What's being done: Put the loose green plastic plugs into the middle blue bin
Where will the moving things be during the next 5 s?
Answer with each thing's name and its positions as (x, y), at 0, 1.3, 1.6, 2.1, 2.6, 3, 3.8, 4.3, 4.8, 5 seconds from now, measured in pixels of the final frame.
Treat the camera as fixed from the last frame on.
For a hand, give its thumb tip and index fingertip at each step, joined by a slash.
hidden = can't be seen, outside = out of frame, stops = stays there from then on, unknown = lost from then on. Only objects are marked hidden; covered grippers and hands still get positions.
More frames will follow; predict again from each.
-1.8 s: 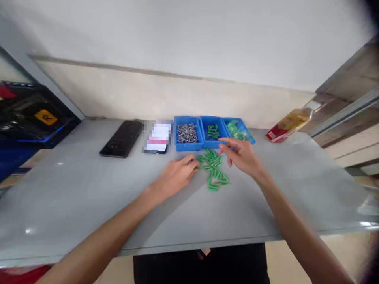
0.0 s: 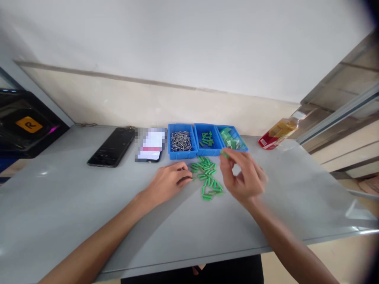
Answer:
green plastic plug: hidden (224, 159) (222, 145) hidden hidden hidden hidden hidden hidden hidden
green plastic plug: hidden hidden hidden (195, 167) (195, 168) (196, 173) (209, 160) hidden hidden hidden
left hand: (189, 178)/(193, 178) (187, 171)/(194, 166) (191, 175)/(194, 173) (189, 172)/(193, 171) (191, 172)/(197, 170) (191, 174)/(195, 173) (193, 173)/(196, 169) (191, 172)/(191, 171) (195, 177)/(198, 174) (195, 176)/(199, 175)
right hand: (224, 159)/(222, 149) (223, 165)/(221, 157) (224, 147)/(223, 142) (202, 171)/(198, 169) (201, 170)/(197, 170) (200, 176)/(196, 174) (210, 161)/(209, 162) (204, 169)/(202, 171) (203, 172)/(196, 172) (202, 174)/(196, 175)

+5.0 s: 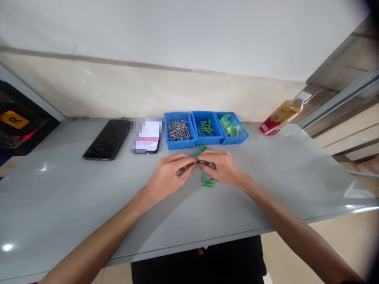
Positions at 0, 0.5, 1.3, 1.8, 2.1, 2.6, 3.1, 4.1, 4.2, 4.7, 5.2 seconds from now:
pile of green plastic plugs: (207, 172) (207, 172) (208, 162) (201, 158) stops
green plastic plug: hidden hidden hidden hidden hidden hidden hidden (200, 173) (200, 173) (197, 167) (195, 165)
left hand: (195, 166)/(199, 164) (190, 164)/(193, 163) (198, 180)/(201, 179) (192, 171)/(193, 171) (189, 168)/(192, 165) (194, 167)/(198, 162) (191, 164)/(196, 161) (195, 173)/(198, 174) (194, 173)/(198, 174) (193, 167)/(196, 168) (191, 166)/(195, 167)
right hand: (202, 163)/(196, 164) (203, 163)/(200, 163) (219, 168)/(224, 170) (209, 171)/(213, 170) (206, 168)/(206, 169) (203, 164)/(203, 165) (200, 161)/(197, 161) (218, 134)/(219, 120) (215, 138)/(216, 122) (201, 169)/(198, 171) (201, 166)/(198, 166)

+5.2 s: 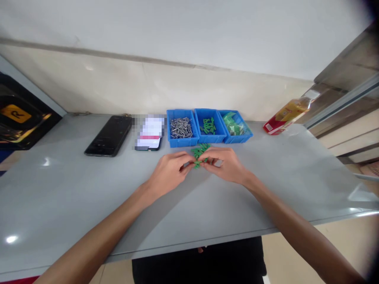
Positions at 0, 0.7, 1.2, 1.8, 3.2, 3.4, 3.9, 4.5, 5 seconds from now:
green plastic plug: (197, 163) (208, 162) hidden hidden hidden hidden hidden hidden hidden
green plastic plug: hidden hidden hidden hidden hidden (195, 157) (198, 158) (219, 141) hidden
right hand: (203, 164)/(200, 164) (211, 162)/(210, 162) (218, 142)/(214, 139) (203, 162)/(198, 163) (205, 154)/(201, 155) (202, 159)/(196, 160) (202, 161)/(196, 159) (223, 142)/(220, 138) (215, 150)/(212, 150)

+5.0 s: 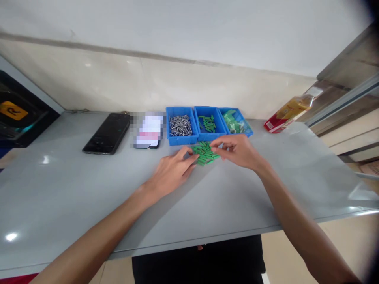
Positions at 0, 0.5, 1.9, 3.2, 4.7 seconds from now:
green plastic plug: hidden (200, 164) (207, 168) hidden hidden
right hand: (215, 148)/(212, 148) (205, 166)/(204, 165) (210, 173)/(209, 175) (202, 162)/(199, 162) (200, 161)/(198, 164)

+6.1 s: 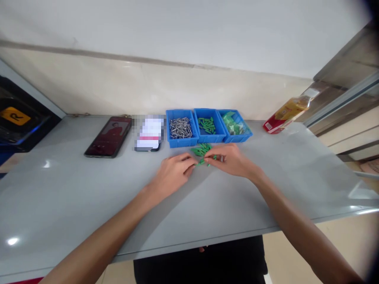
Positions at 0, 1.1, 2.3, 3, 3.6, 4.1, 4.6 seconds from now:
green plastic plug: hidden hidden hidden hidden (199, 159) (201, 157) (214, 152)
left hand: (192, 165)/(197, 166) (192, 169)/(191, 169) (157, 131)/(154, 123) (198, 164)/(201, 162) (194, 160)/(197, 162) (194, 160)/(198, 158) (198, 168)/(205, 164)
right hand: (209, 160)/(206, 162) (204, 164)/(200, 167) (202, 163)/(201, 164) (204, 159)/(203, 159) (202, 163)/(197, 160) (207, 161)/(203, 160) (215, 153)/(213, 150)

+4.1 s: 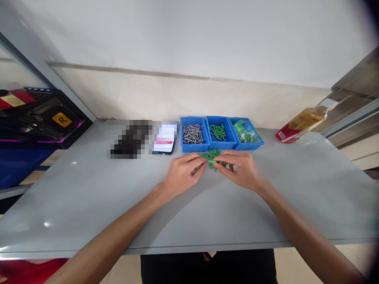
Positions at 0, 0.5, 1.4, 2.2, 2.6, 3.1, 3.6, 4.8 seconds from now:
green plastic plug: (211, 162) (224, 158) hidden hidden hidden hidden hidden hidden
green plastic plug: hidden hidden hidden (211, 162) (221, 168) hidden hidden hidden
green plastic plug: hidden hidden hidden hidden hidden (208, 167) (206, 169) (215, 171)
left hand: (205, 165)/(208, 163) (208, 173)/(215, 169) (209, 173)/(211, 170) (209, 165)/(211, 166) (206, 169)/(210, 163) (204, 168)/(205, 166) (200, 167)/(203, 169) (202, 171)/(205, 168)
right hand: (217, 166)/(213, 165) (225, 159)/(223, 156) (220, 167)/(221, 165) (216, 165)/(213, 164) (223, 171)/(222, 172) (219, 159)/(218, 159) (213, 169)/(210, 170) (220, 167)/(217, 166)

